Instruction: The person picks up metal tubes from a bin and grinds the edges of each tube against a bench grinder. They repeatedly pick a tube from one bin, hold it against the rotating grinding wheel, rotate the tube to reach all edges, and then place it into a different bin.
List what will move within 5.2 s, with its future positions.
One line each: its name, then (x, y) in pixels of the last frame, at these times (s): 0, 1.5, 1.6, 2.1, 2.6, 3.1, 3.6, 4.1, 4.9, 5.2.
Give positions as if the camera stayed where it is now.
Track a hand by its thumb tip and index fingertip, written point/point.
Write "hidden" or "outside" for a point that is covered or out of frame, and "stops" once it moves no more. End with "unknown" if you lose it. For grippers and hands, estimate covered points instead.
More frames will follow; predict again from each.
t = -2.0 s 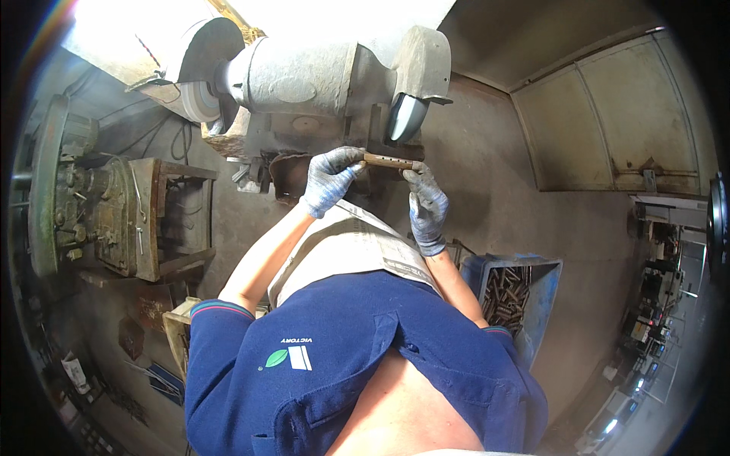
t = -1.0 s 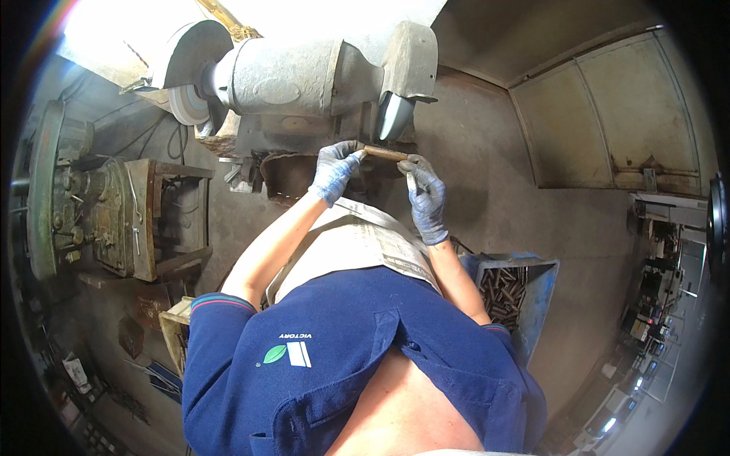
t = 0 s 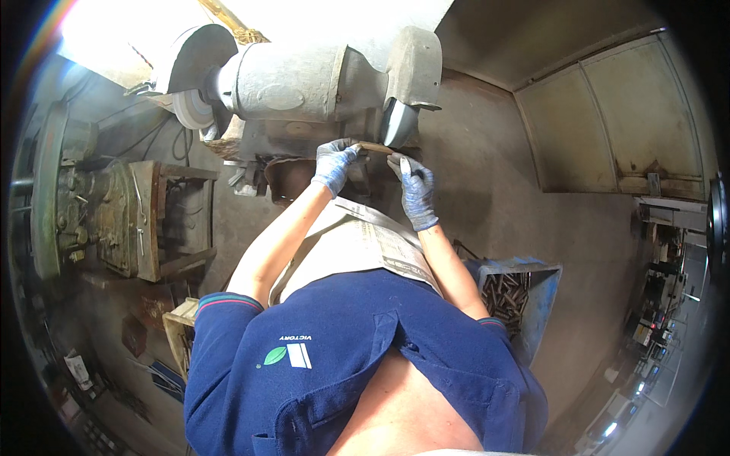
metal tube with holes: hidden hidden hidden hidden hidden hidden (202, 340) (256, 283) (338, 244) (364, 224)
left hand: (360, 145)/(363, 144) (341, 266)/(339, 262) (338, 269)/(337, 264) (207, 316)/(206, 312) (214, 314)/(214, 313) (213, 300)/(213, 301) (193, 333)/(196, 330) (256, 289)/(258, 270) (315, 239)/(322, 232) (341, 217)/(346, 213)
right hand: (402, 161)/(395, 157) (480, 281)/(486, 274) (447, 267)/(449, 257) (378, 254)/(373, 243) (343, 251)/(337, 241) (348, 251)/(343, 241) (315, 268)/(306, 255) (281, 305)/(270, 293) (340, 272)/(345, 260) (370, 254)/(377, 241)

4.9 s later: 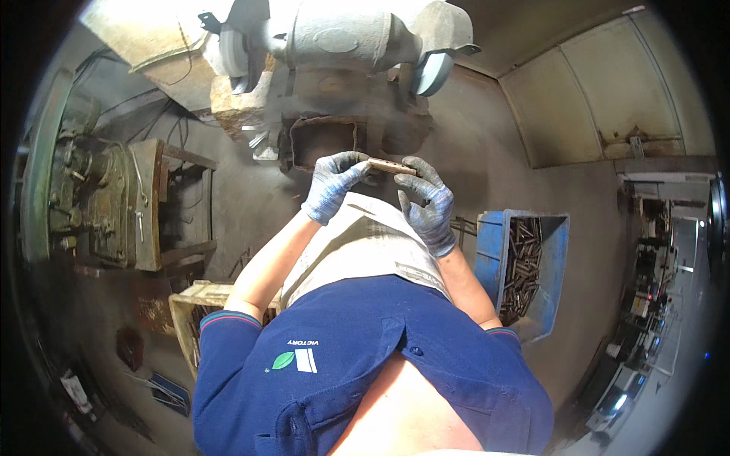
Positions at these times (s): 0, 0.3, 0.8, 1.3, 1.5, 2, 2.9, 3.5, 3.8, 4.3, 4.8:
metal tube with holes: (391, 166) (410, 150) (423, 115) (423, 107) (423, 106) (424, 107) (414, 108) (383, 117) (389, 124) (387, 132) (389, 139)
left hand: (366, 165)/(370, 161) (386, 148)/(389, 146) (405, 115)/(405, 115) (404, 108)/(403, 106) (406, 105)/(407, 105) (410, 105)/(411, 106) (397, 103)/(399, 105) (367, 115)/(368, 115) (370, 123)/(371, 121) (369, 131)/(370, 130) (374, 136)/(374, 136)
right hand: (396, 192)/(401, 179) (420, 176)/(427, 160) (439, 132)/(438, 121) (439, 128)/(440, 115) (436, 127)/(439, 115) (440, 122)/(441, 115) (432, 120)/(426, 120) (449, 143)/(450, 119) (512, 215)/(503, 182) (538, 289)/(532, 256) (518, 302)/(513, 267)

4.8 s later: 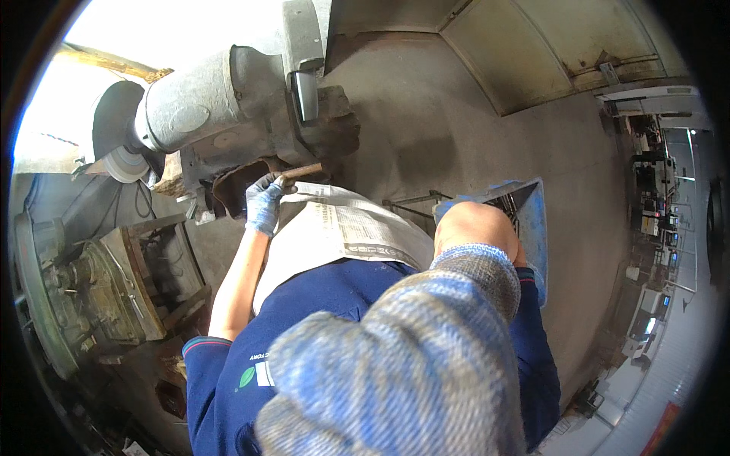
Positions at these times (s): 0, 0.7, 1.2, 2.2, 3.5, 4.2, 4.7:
metal tube with holes: (300, 172) (300, 174) (305, 157) (314, 153) (314, 126) (323, 122) (298, 128)
left hand: (282, 177)/(284, 176) (282, 180)/(285, 177) (280, 170)/(280, 163) (292, 163)/(293, 154) (298, 130)/(301, 128) (303, 126)/(308, 126) (281, 133)/(284, 131)
right hand: (364, 428)/(349, 405) (354, 356)/(353, 314) (332, 183)/(329, 166) (343, 162)/(333, 155) (339, 131)/(334, 127) (345, 129)/(339, 133) (324, 135)/(318, 138)

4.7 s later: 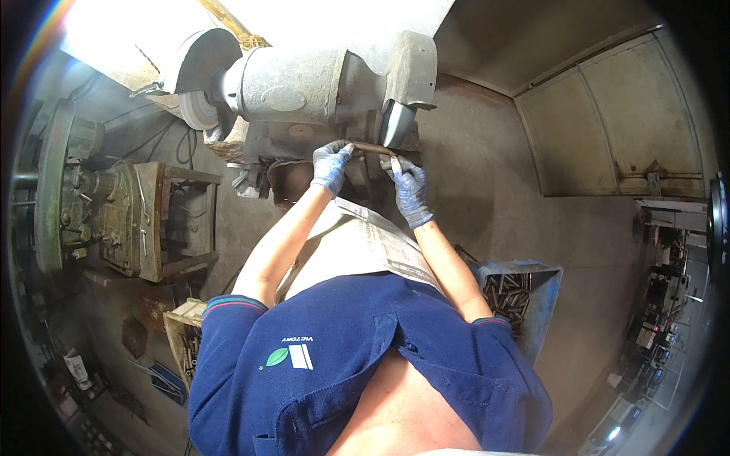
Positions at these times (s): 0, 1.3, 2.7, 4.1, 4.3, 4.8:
metal tube with holes: (371, 148) (496, 291) hidden hidden hidden hidden
metal tube with holes: hidden hidden hidden (358, 215) (382, 205) (391, 187)
left hand: (354, 146)/(357, 145) (335, 243)/(337, 242) (207, 299)/(207, 297) (347, 226)/(347, 209) (346, 216)/(346, 202) (363, 186)/(366, 175)
right hand: (392, 164)/(385, 164) (506, 303)/(511, 294) (372, 247)/(368, 236) (381, 230)/(378, 220) (401, 221)/(400, 212) (407, 204)/(405, 197)

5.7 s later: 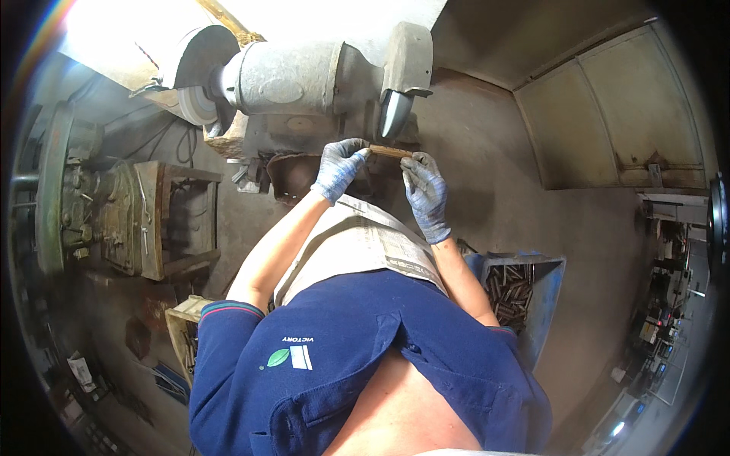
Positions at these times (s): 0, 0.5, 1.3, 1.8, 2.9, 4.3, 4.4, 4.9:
metal tube with holes: (390, 152) (398, 146) (395, 145) (372, 141) (388, 155) (376, 141) stops
left hand: (368, 151)/(371, 148) (381, 143)/(384, 142) (377, 141)/(380, 141) (355, 138)/(357, 138) (363, 146)/(364, 150) (361, 138)/(363, 138) stops
right hand: (400, 177)/(403, 162) (413, 163)/(413, 154) (412, 161)/(409, 155) (392, 154)/(386, 150) (400, 193)/(404, 171) (397, 157)/(393, 151) stops

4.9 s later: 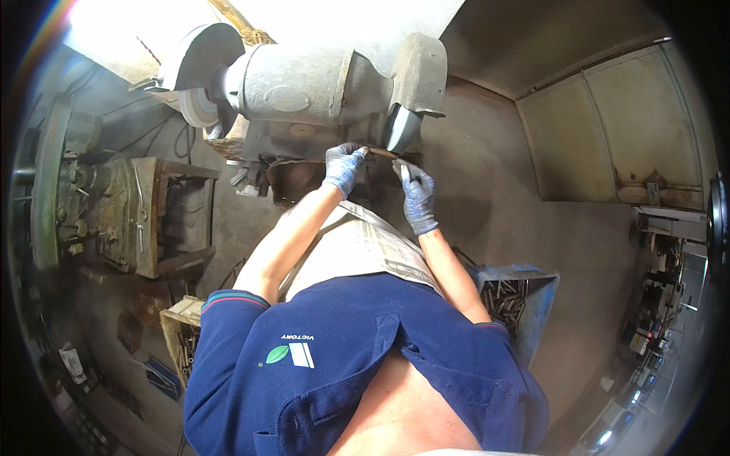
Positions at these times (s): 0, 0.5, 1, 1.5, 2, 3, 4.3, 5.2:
metal tube with holes: (383, 154) (377, 157) (386, 174) (393, 185) (507, 285) hidden hidden hidden
metal tube with holes: hidden hidden hidden hidden hidden hidden (193, 326) (311, 247)
left hand: (367, 148)/(369, 150) (355, 155)/(358, 152) (359, 176)/(362, 163) (365, 185)/(369, 174) (344, 240)/(344, 237) (214, 328)/(215, 324) (190, 334)/(187, 332) (305, 227)/(309, 209)
right hand: (402, 168)/(398, 163) (395, 179)/(392, 167) (395, 220)/(404, 192) (389, 228)/(408, 200) (491, 296)/(509, 295) (339, 251)/(335, 248) (332, 257)/(329, 252) (335, 277)/(325, 256)

